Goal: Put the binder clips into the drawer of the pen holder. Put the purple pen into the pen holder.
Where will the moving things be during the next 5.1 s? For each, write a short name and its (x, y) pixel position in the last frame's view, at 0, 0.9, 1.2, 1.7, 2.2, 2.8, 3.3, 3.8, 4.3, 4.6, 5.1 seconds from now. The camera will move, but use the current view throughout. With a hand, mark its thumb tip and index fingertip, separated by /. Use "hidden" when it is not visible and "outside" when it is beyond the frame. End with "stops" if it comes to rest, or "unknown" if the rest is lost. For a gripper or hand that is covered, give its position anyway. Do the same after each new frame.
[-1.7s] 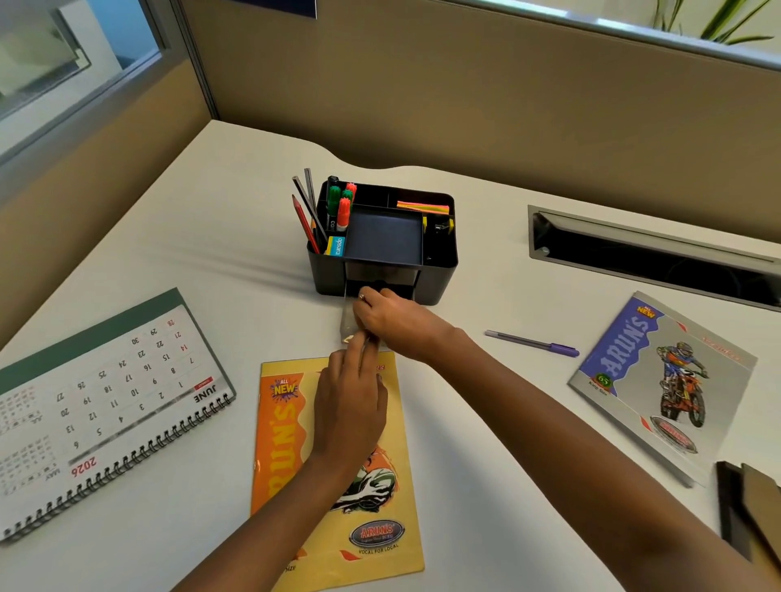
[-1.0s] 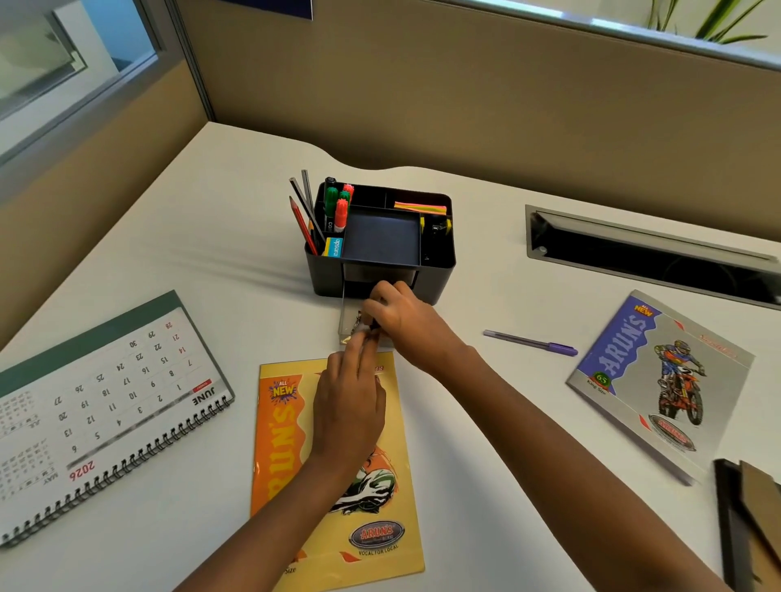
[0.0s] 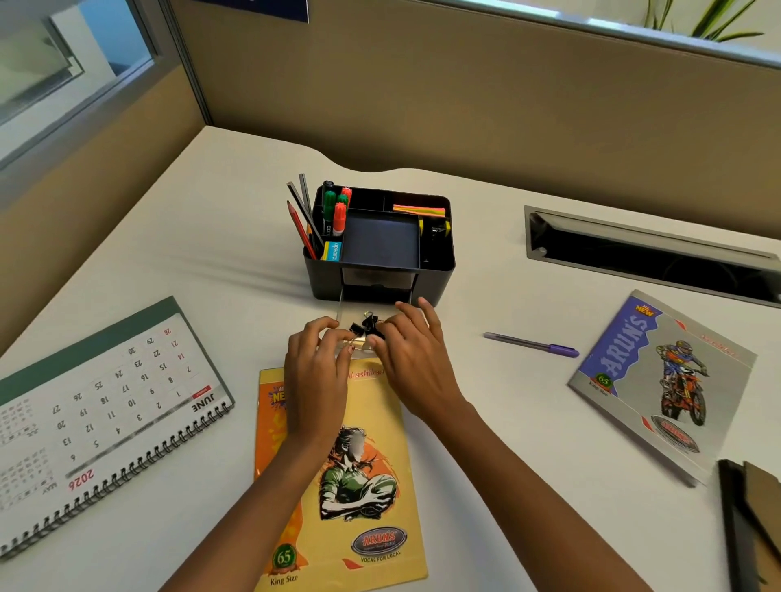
translucent pen holder drawer: (370, 328) (371, 330) (373, 326) (376, 309) (378, 297) stops
purple pen: (532, 343) (532, 343) (532, 343) (532, 343) (532, 343) (532, 343) (532, 343) (532, 345) (521, 256) (437, 189) (387, 188)
left hand: (346, 347)/(346, 335) (346, 341)/(329, 314) (347, 335)/(329, 311) (351, 310)/(309, 272) (351, 291)/(307, 277) (349, 289)/(308, 281) (368, 349)/(342, 323) (371, 363)/(343, 333) (369, 362)/(345, 334) (366, 363)/(347, 335) (367, 294)/(351, 250)
right hand: (373, 330)/(383, 333) (407, 344)/(408, 313) (398, 347)/(417, 318) (399, 314)/(452, 266) (403, 297)/(428, 264) (411, 290)/(431, 265) (534, 359)/(542, 315) (551, 374)/(556, 362) (552, 261)/(553, 255) (467, 187)/(467, 181) (395, 173)/(394, 165)

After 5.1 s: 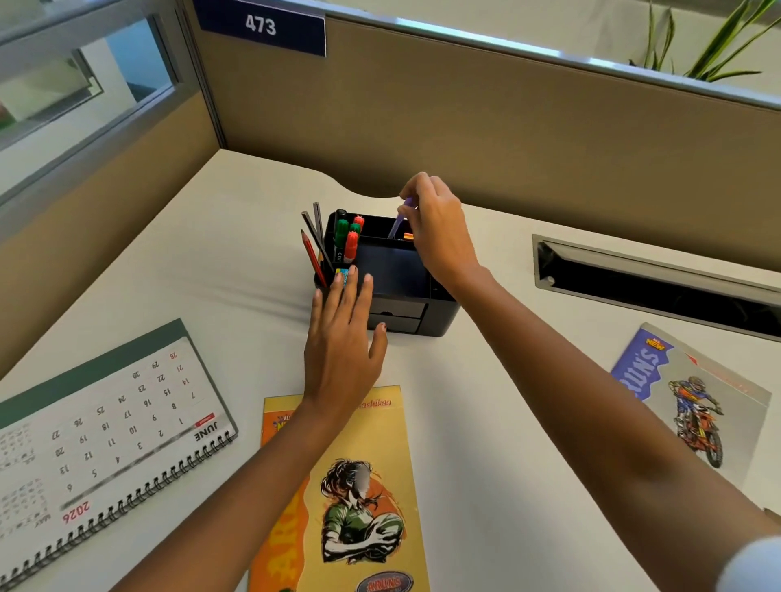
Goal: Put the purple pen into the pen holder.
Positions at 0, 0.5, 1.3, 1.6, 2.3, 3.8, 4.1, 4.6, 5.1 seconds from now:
black pen holder: (390, 276) (390, 276) (390, 276) (390, 276) (391, 275) (408, 197) (407, 193) (408, 187) (409, 184)
purple pen: (400, 219) (396, 229) (418, 144) stops
left hand: (377, 323)/(362, 278) (366, 327)/(362, 279) (340, 299)/(342, 280) (291, 281)/(303, 278) (315, 279)/(318, 301) (351, 180)/(351, 197) (363, 193)/(343, 160) (373, 194)/(355, 156) (367, 197)/(354, 154)
right hand: (409, 203)/(408, 196) (404, 225)/(398, 219) (463, 229)/(463, 219) (463, 266)/(474, 266) (459, 274)/(464, 274) (461, 197)/(466, 206) (446, 204)/(473, 179) (438, 215)/(457, 182) (450, 224)/(459, 176)

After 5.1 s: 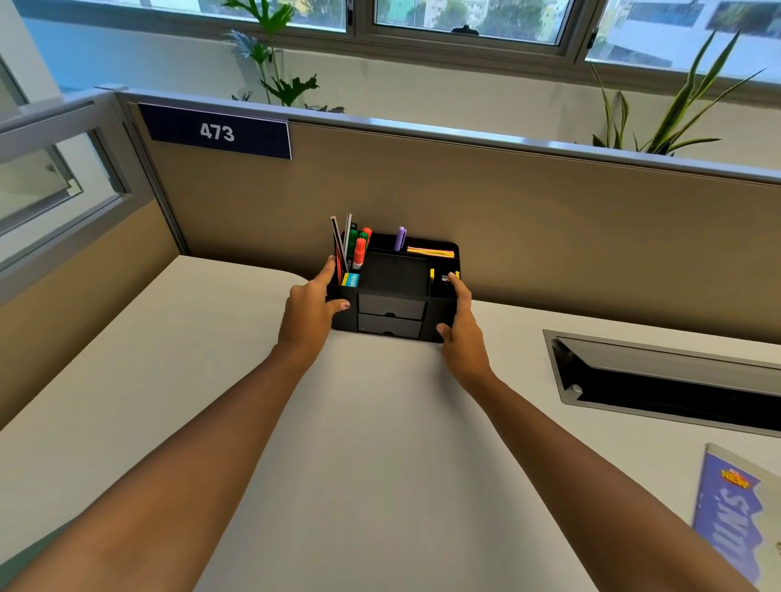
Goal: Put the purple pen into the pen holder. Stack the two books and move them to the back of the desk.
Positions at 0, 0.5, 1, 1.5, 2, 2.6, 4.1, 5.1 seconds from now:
grey and purple motorbike notebook: (747, 515) (747, 515) (747, 515) (747, 515) (747, 515) (747, 515) outside outside
left hand: (345, 305)/(328, 258) (348, 354)/(324, 322) outside/(352, 582) outside outside outside outside outside
right hand: (447, 330)/(452, 275) (487, 370)/(491, 317) (523, 589)/(518, 526) outside outside outside outside outside

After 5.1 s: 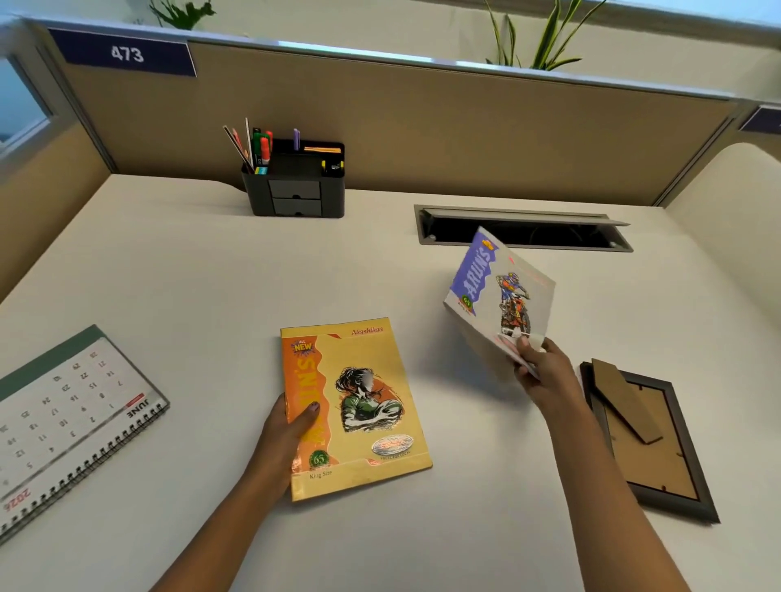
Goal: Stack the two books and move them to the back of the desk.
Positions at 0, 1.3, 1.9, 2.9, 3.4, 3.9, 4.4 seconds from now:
yellow notebook: (351, 405) (302, 514) hidden hidden hidden hidden hidden
grey and purple motorbike notebook: (503, 300) (364, 402) (354, 418) (363, 420) (365, 419) (358, 368) (394, 298)
left hand: (319, 403)/(313, 387) (321, 408)/(310, 387) (296, 416)/(285, 391) (292, 425)/(291, 397) (289, 429)/(290, 410) (288, 422)/(286, 404) (290, 341)/(310, 332)
right hand: (515, 340)/(519, 335) (409, 398)/(419, 387) (401, 405)/(421, 394) (420, 434)/(414, 413) (422, 434)/(417, 413) (408, 427)/(407, 419) (430, 362)/(432, 342)

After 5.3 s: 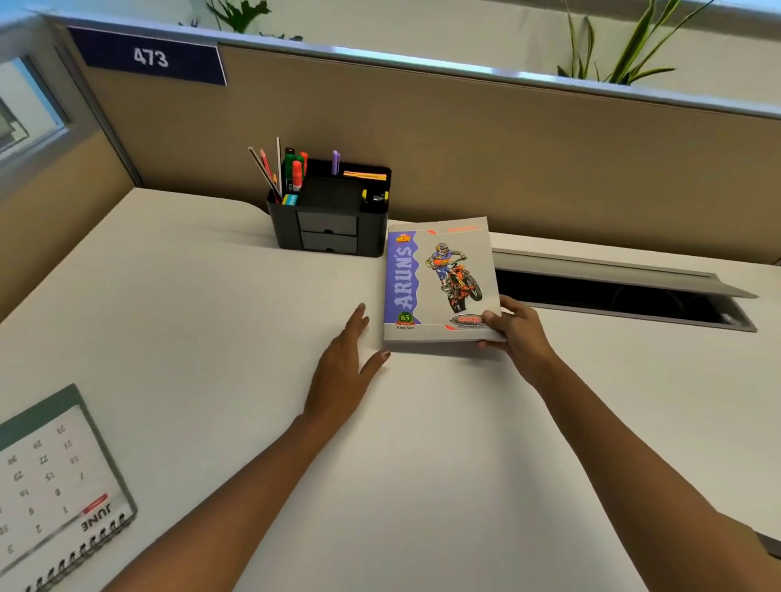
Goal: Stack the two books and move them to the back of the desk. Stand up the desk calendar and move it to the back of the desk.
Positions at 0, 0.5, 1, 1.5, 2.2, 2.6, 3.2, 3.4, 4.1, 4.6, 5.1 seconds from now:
grey and purple motorbike notebook: (439, 280) (431, 266) (427, 261) stops
left hand: (386, 350)/(362, 304) (389, 328)/(384, 299) (387, 323)/(382, 292) (393, 317)/(386, 279) (380, 321)/(380, 285) (386, 310)/(371, 275) (330, 467)/(342, 426) (315, 541)/(329, 493) outside outside outside
right hand: (484, 314)/(481, 299) (470, 293)/(469, 287) (462, 283)/(472, 283) (459, 289)/(483, 270) (456, 297)/(471, 276) (454, 310)/(476, 285) (451, 460)/(454, 431) (438, 523)/(431, 495) outside/(260, 562) (94, 557)/(132, 497) (108, 523)/(125, 502)

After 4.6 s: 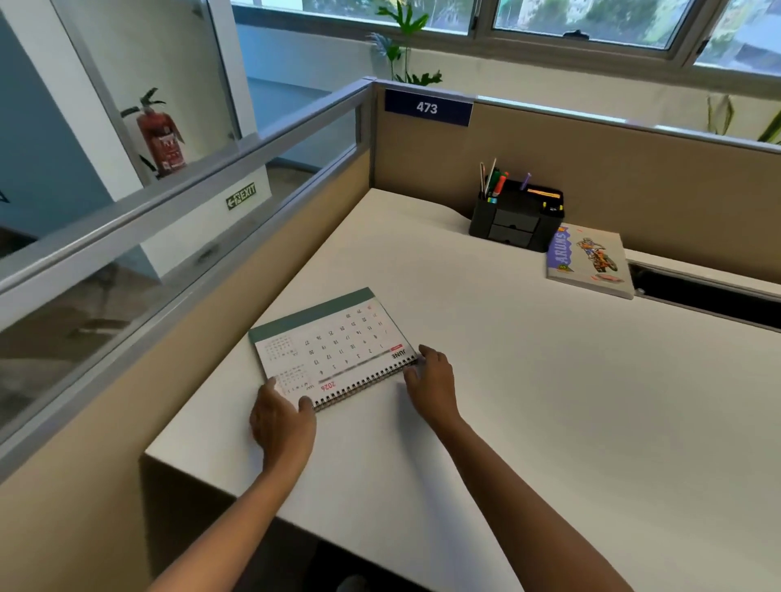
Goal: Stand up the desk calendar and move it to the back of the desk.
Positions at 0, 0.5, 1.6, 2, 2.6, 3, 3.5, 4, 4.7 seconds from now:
spiral desk calendar: (333, 349) (341, 352) (417, 324) (408, 337) (383, 337) (367, 350) (370, 355) (376, 357) (497, 353)
left hand: (303, 399)/(274, 378) (284, 369)/(277, 359) (360, 290)/(350, 262) (381, 299)/(373, 272) (322, 311)/(322, 298) (304, 334)/(301, 316) (314, 365)/(301, 349) (316, 367)/(310, 350) (440, 358)/(427, 349)
right hand: (408, 368)/(419, 348) (415, 353)/(414, 350) (399, 255)/(392, 237) (368, 262)/(350, 234) (482, 313)/(503, 318) (423, 363)/(439, 355) (415, 386)/(425, 368) (415, 386)/(423, 373) (549, 393)/(562, 373)

